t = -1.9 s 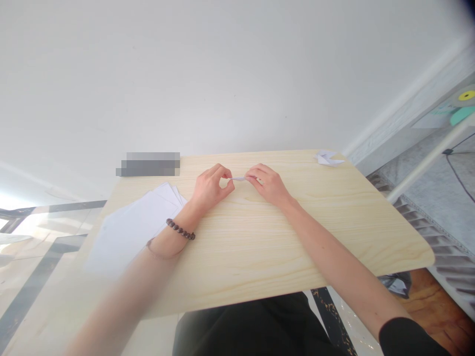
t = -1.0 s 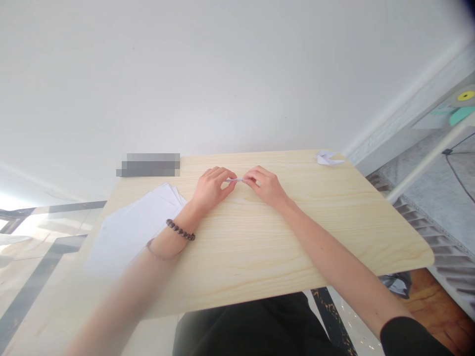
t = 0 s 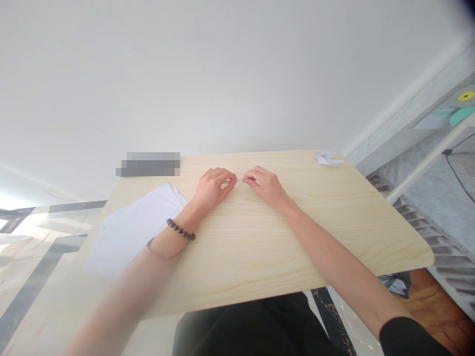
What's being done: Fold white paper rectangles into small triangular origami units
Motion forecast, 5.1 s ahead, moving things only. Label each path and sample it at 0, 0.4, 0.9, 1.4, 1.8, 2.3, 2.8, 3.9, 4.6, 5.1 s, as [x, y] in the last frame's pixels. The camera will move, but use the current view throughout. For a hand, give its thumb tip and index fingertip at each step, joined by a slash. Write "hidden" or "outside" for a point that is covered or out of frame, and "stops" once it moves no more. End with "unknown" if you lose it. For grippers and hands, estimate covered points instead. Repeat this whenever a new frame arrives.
left hand: [235, 181]/[237, 182] [234, 182]/[235, 177] [235, 181]/[234, 180] [236, 181]/[240, 179] [237, 183]/[237, 177] [236, 182]/[234, 182] [232, 174]/[229, 172] [237, 183]/[237, 177] [234, 186]/[228, 193] [234, 186]/[228, 192]
right hand: [246, 180]/[244, 183] [250, 178]/[249, 179] [248, 179]/[247, 181] [250, 175]/[249, 177] [251, 175]/[251, 177] [247, 179]/[248, 181] [241, 189]/[242, 187] stops

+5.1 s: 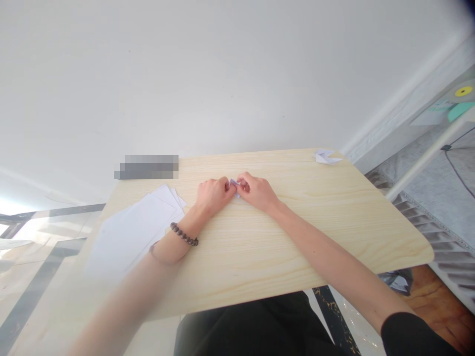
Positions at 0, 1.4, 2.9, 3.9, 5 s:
left hand: [232, 186]/[227, 192] [233, 180]/[233, 180] [233, 178]/[233, 181] [234, 180]/[234, 180] [236, 189]/[235, 189]

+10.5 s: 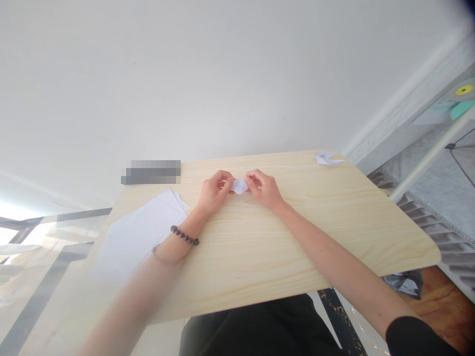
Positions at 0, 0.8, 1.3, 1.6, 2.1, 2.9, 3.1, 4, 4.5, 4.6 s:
left hand: [233, 180]/[233, 182] [241, 195]/[240, 186] [237, 185]/[230, 187] stops

